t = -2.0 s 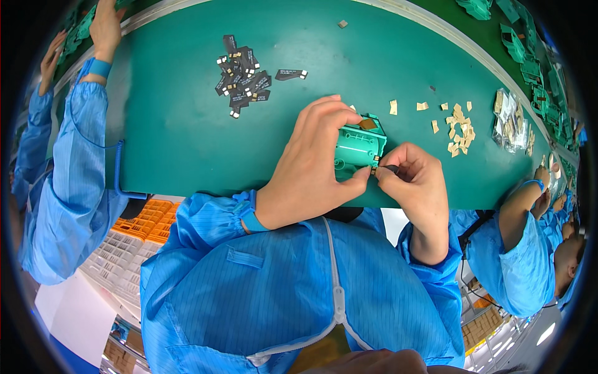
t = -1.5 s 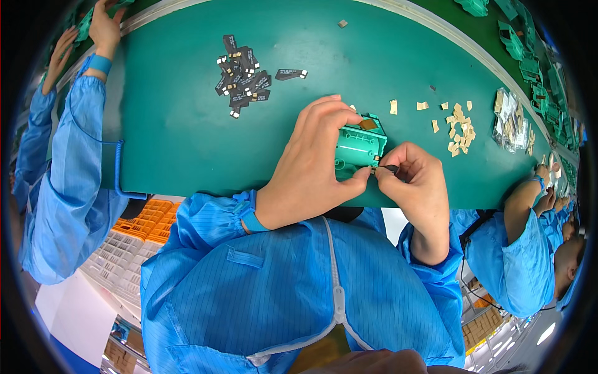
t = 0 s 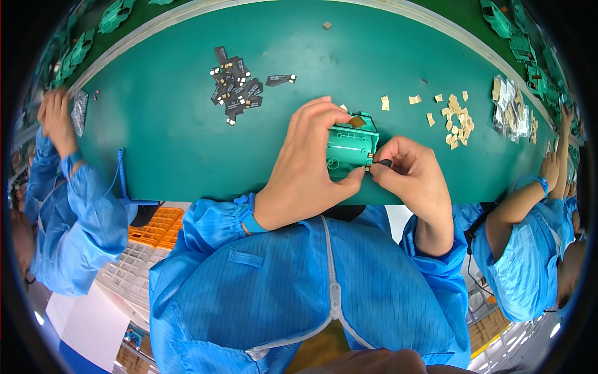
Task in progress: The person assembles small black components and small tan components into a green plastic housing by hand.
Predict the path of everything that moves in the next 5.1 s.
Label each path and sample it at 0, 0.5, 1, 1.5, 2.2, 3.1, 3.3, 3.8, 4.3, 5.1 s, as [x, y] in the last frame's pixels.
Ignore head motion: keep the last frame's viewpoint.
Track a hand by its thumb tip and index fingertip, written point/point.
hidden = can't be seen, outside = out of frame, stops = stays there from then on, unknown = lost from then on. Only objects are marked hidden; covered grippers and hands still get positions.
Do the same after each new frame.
green plastic housing: [351, 144] [351, 144] [329, 162] [333, 165] [331, 168] [333, 166] [333, 166] [331, 167] [330, 177] [348, 164]
black flexible antenna strip: hidden [374, 165] [358, 181] [357, 191] [343, 193] [341, 183] [341, 183] [338, 186] [338, 188] hidden
left hand: [350, 167]/[347, 116] [351, 163]/[345, 114] [346, 181]/[323, 118] [335, 191]/[318, 126] [325, 190]/[322, 132] [327, 191]/[323, 128] [327, 192]/[323, 126] [326, 192]/[320, 131] [327, 198]/[321, 133] [343, 202]/[336, 124]

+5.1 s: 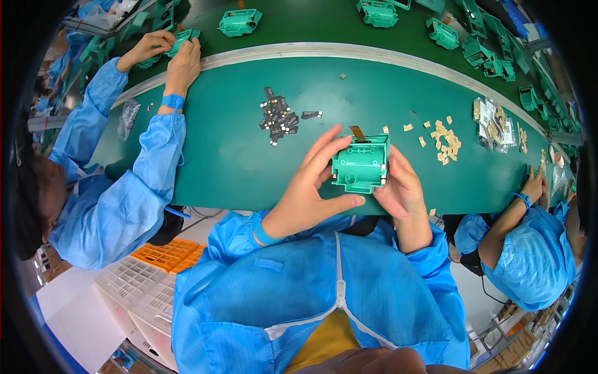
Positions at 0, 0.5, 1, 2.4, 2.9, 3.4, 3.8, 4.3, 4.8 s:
green plastic housing: [361, 165] [359, 159] [370, 158] [305, 10] stops
black flexible antenna strip: [310, 115] [310, 115] [310, 115] [312, 117] [394, 130] [394, 152] [405, 147] [406, 157] [405, 159]
left hand: [359, 196]/[352, 140] [353, 192]/[351, 140] [355, 189]/[356, 144] [311, 122]/[304, 115] [375, 144]/[382, 131] [392, 139]/[391, 126] [395, 139]/[393, 127] [392, 161]/[400, 153] [387, 154]/[391, 149]
right hand: [390, 154]/[367, 138] [381, 175]/[367, 142] [383, 179]/[369, 148] [322, 288]/[306, 277] [386, 138]/[377, 130] [393, 161]/[390, 155] [403, 154]/[402, 149] [405, 163]/[406, 157] [405, 167]/[403, 164]

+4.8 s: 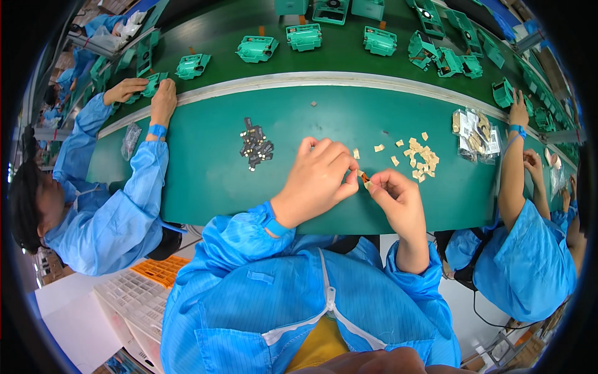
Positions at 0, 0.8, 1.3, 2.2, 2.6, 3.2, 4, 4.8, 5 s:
green plastic housing: [422, 50] [422, 50] [422, 50] [422, 50] [422, 50] [422, 50] [399, 43] [340, 170] [342, 182]
black flexible antenna strip: [364, 179] [376, 166] [374, 167] [373, 168] [371, 166] [361, 185] hidden [397, 123] [377, 189]
tan backing paper: hidden hidden hidden hidden [375, 172] [416, 145] hidden hidden hidden
left hand: [348, 175]/[351, 169] [374, 165]/[378, 168] [369, 171]/[371, 174] [371, 174]/[373, 172] [368, 170]/[370, 170] [351, 179]/[326, 158] [357, 181]/[336, 158] [345, 192]/[361, 150] [349, 217]/[348, 168]
right hand: [371, 187]/[369, 185] [381, 173]/[382, 163] [376, 178]/[374, 175] [380, 177]/[374, 170] [379, 175]/[375, 171] [414, 150]/[415, 149] [394, 43]/[424, 23] [390, 142]/[388, 113] [383, 190]/[386, 187]

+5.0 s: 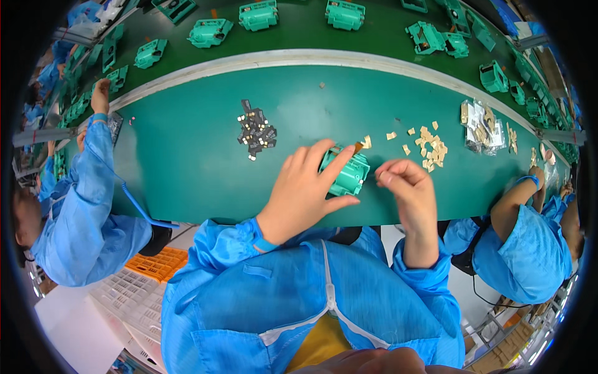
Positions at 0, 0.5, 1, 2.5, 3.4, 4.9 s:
black flexible antenna strip: [378, 177] [366, 202] [377, 209] [377, 205] [365, 195] [352, 199]
left hand: [347, 206]/[347, 154] [349, 207]/[357, 171] [344, 208]/[354, 173] [352, 208]/[353, 173] [356, 201]/[345, 168] [335, 208]/[331, 166]
right hand: [384, 177]/[388, 174] [366, 205]/[375, 206] [370, 212]/[380, 210] [370, 208]/[378, 206] [370, 198]/[369, 201] [351, 206]/[353, 200]

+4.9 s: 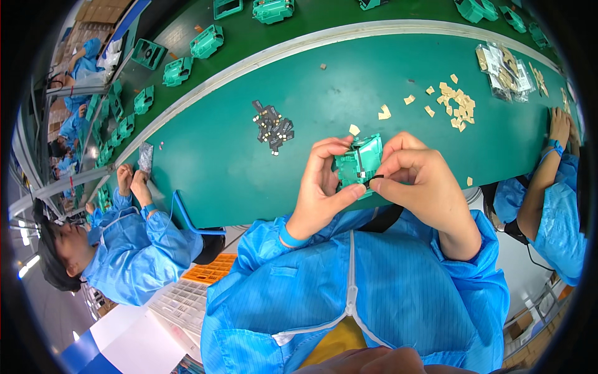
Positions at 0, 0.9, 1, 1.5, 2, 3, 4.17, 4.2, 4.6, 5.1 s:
green plastic housing: [359, 163] [357, 162] [356, 161] [356, 163] [348, 159] [292, 10] [299, 7] stops
black flexible antenna strip: hidden hidden hidden hidden hidden hidden [310, 116] [312, 117] [314, 105] [411, 141]
left hand: [362, 191]/[348, 148] [360, 192]/[345, 147] [359, 192]/[344, 147] [357, 193]/[343, 147] [361, 171]/[343, 136] [276, 135]/[258, 123] [305, 130]/[289, 113] [304, 128]/[288, 112] [304, 118]/[303, 107] [405, 145]/[406, 127]
right hand: [375, 186]/[376, 180] [373, 185]/[377, 180] [372, 184]/[376, 180] [371, 177]/[381, 153] [375, 148]/[375, 125] outside [320, 115]/[318, 113] [319, 115]/[316, 113] [327, 105]/[325, 101] [415, 146]/[412, 143]

